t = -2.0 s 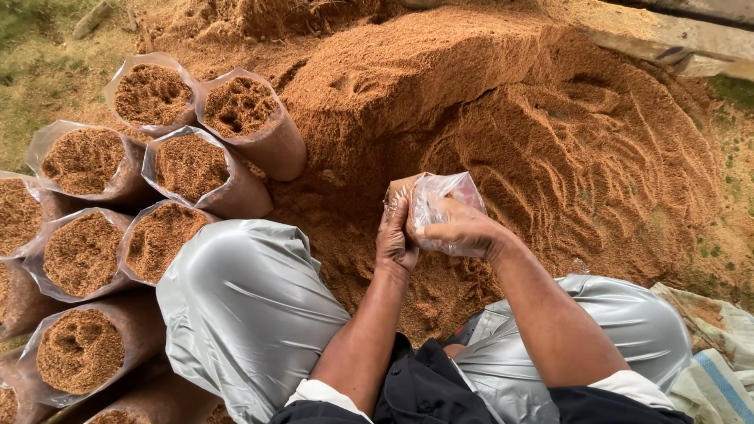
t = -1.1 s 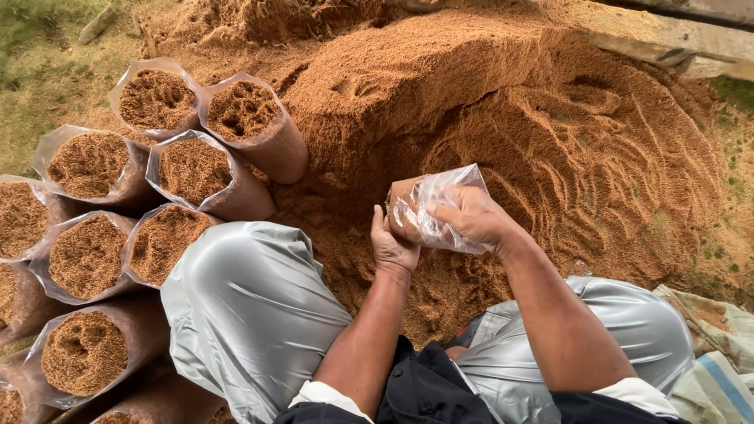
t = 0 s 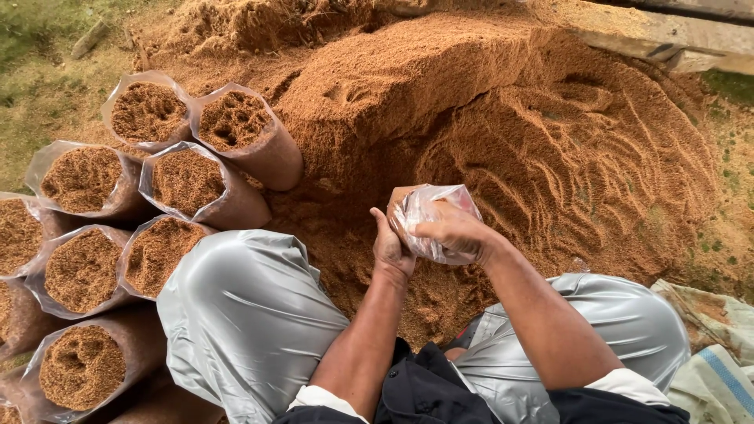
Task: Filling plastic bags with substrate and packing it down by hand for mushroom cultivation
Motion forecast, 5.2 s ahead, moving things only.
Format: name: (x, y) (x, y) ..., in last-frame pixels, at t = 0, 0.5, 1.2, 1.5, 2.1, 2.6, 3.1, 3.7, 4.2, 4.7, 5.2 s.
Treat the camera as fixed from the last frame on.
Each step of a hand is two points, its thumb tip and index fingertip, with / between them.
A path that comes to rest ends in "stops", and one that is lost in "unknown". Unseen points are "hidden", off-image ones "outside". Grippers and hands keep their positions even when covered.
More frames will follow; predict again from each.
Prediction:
clear plastic bag of brown substrate: (431, 219) (437, 210) (443, 204) (438, 206) (436, 205) (434, 204) (439, 207) (440, 198) (441, 207) (443, 213) (440, 202)
left hand: (367, 211)/(400, 204) (387, 201)/(411, 208) (399, 202)/(408, 204) (416, 205)/(415, 207) (382, 190)/(411, 202) (387, 193)/(412, 198) (396, 197)/(413, 205) (391, 202)/(412, 201) (387, 205)/(412, 213) (395, 198)/(420, 204) (387, 201)/(414, 203)
right hand: (406, 232)/(406, 221) (436, 179)/(427, 192) (438, 205)/(430, 214) (427, 214)/(426, 199) (415, 222)/(422, 190) (421, 220)/(417, 205) (424, 245)/(419, 207) (435, 219)/(431, 206) (434, 235)/(432, 242) (428, 253)/(418, 216) (443, 211)/(441, 215)

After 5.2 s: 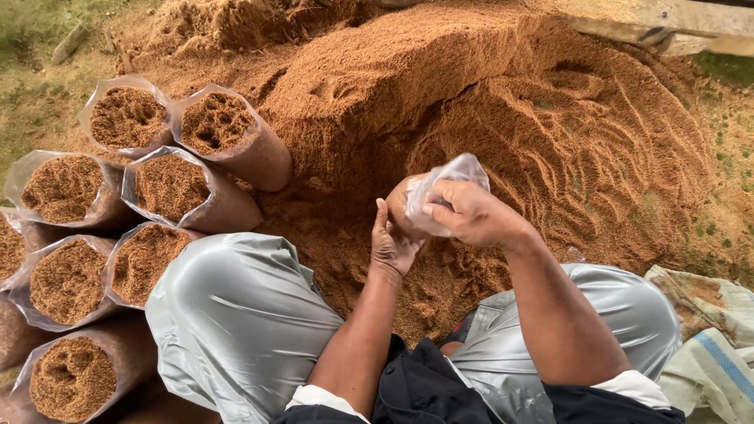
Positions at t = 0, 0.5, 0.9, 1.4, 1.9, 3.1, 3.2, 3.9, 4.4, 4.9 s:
clear plastic bag of brown substrate: (429, 199) (428, 211) (427, 209) (430, 212) (427, 194) (420, 215) (420, 215) (426, 218) (419, 208) (414, 205)
right hand: (431, 209)/(429, 212) (417, 260)/(410, 212) (413, 263)/(415, 196) (415, 257)/(408, 213) (432, 203)/(428, 213) (412, 273)/(400, 219) (414, 273)/(403, 220) (414, 276)/(414, 226) (412, 190)/(417, 206) (396, 261)/(387, 217)

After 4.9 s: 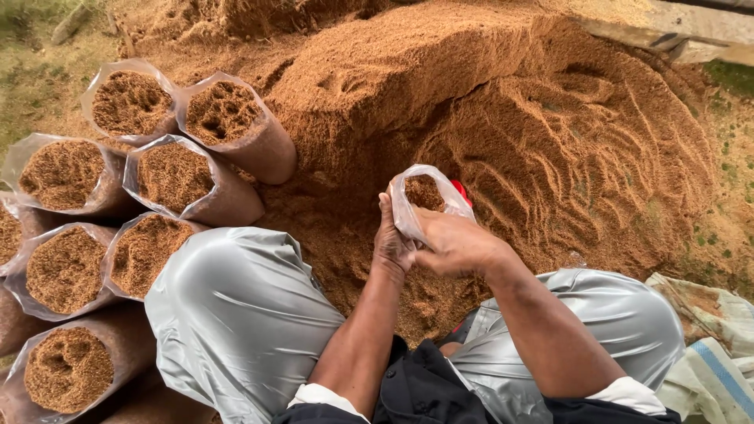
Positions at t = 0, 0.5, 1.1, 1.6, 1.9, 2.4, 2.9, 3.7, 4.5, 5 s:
clear plastic bag of brown substrate: (424, 203) (425, 211) (425, 212) (402, 216) (391, 212) (382, 217) (380, 210) (387, 206) (392, 193) (381, 192)
red plastic funnel scoop: (461, 192) (461, 192) (461, 192) (461, 192) (461, 192) (461, 192) (449, 189) (470, 146) (458, 145) (398, 180)
left hand: (382, 189)/(411, 201) (382, 192)/(405, 196) (377, 194)/(408, 194) (355, 203)/(383, 198) (347, 210)/(360, 218) (363, 224)/(351, 221) (381, 234)/(359, 237) (376, 231)/(369, 219) (383, 212)/(378, 200) (384, 208)/(377, 193)
right hand: (405, 259)/(397, 214) (410, 272)/(410, 210) (416, 277)/(407, 214) (426, 204)/(439, 185) (414, 190)/(415, 194) (400, 181)/(407, 185) (444, 191)/(462, 197) (459, 153)/(481, 155) (464, 157)/(467, 151) (404, 202)/(415, 168)

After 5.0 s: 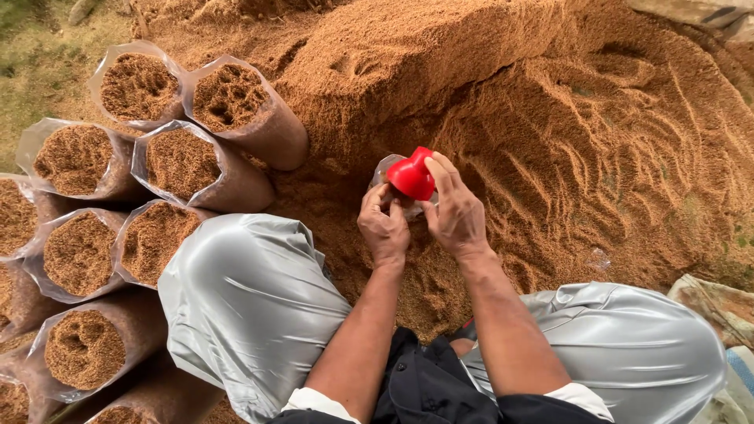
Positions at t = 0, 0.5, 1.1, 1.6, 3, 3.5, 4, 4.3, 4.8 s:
clear plastic bag of brown substrate: (395, 184) (406, 187) (405, 188) (409, 189) (390, 208) (386, 213) (397, 209) (394, 204) (401, 206)
red plastic funnel scoop: (412, 174) (500, 135) (490, 115) (481, 141) (453, 195) (440, 209) stops
left hand: (397, 201)/(390, 185) (393, 203)/(388, 187) (393, 205)/(387, 188) (397, 205)/(389, 183) (375, 220)/(346, 205) (373, 225)/(372, 232) (375, 229)/(377, 230) (375, 213)/(364, 218) (375, 218)/(374, 221)
right hand: (418, 195)/(431, 161) (491, 143)/(521, 137) (475, 132)/(496, 113) (479, 151)/(487, 145) (460, 199)/(477, 204) (410, 214)/(393, 206) (405, 263)/(391, 238) (410, 252)/(397, 233) (391, 227)/(392, 225)

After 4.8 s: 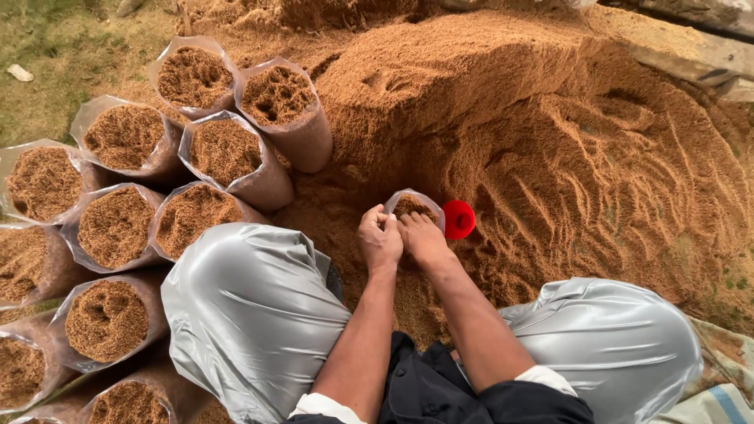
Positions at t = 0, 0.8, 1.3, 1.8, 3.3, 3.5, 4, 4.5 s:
left hand: (391, 221)/(390, 223) (390, 219)/(386, 217) (390, 217)/(390, 219) (409, 200)/(414, 196) (430, 227)/(435, 223) (429, 208)/(434, 211) (407, 239)/(405, 246) (399, 240)/(398, 247)
right hand: (402, 232)/(402, 231) (409, 251)/(395, 218) (407, 239)/(396, 214) (436, 219)/(450, 209) (453, 205)/(452, 209) (456, 205)/(455, 206) (410, 233)/(405, 235) (403, 232)/(399, 232)

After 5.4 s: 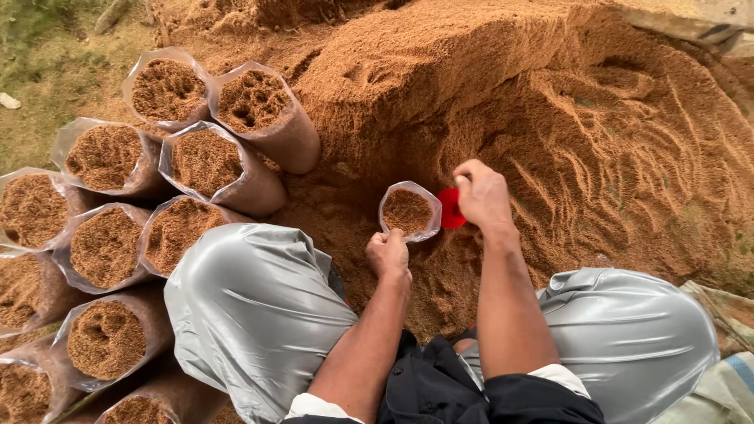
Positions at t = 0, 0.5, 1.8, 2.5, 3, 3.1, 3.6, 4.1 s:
clear plastic bag of brown substrate: (409, 212) (407, 209) (418, 195) stops
red plastic funnel scoop: (451, 208) (452, 200) (472, 156) (425, 163) (490, 155) (489, 149) (465, 136) (464, 145)
left hand: (398, 236)/(397, 241) (396, 233)/(396, 241) (414, 215)/(410, 223) stops
right hand: (459, 180)/(454, 177) (456, 206)/(471, 204) (478, 168)/(484, 161) (438, 190)/(454, 157) (487, 162)/(516, 161) (483, 157)/(512, 158) (458, 153)/(476, 147) (473, 165)/(485, 152)

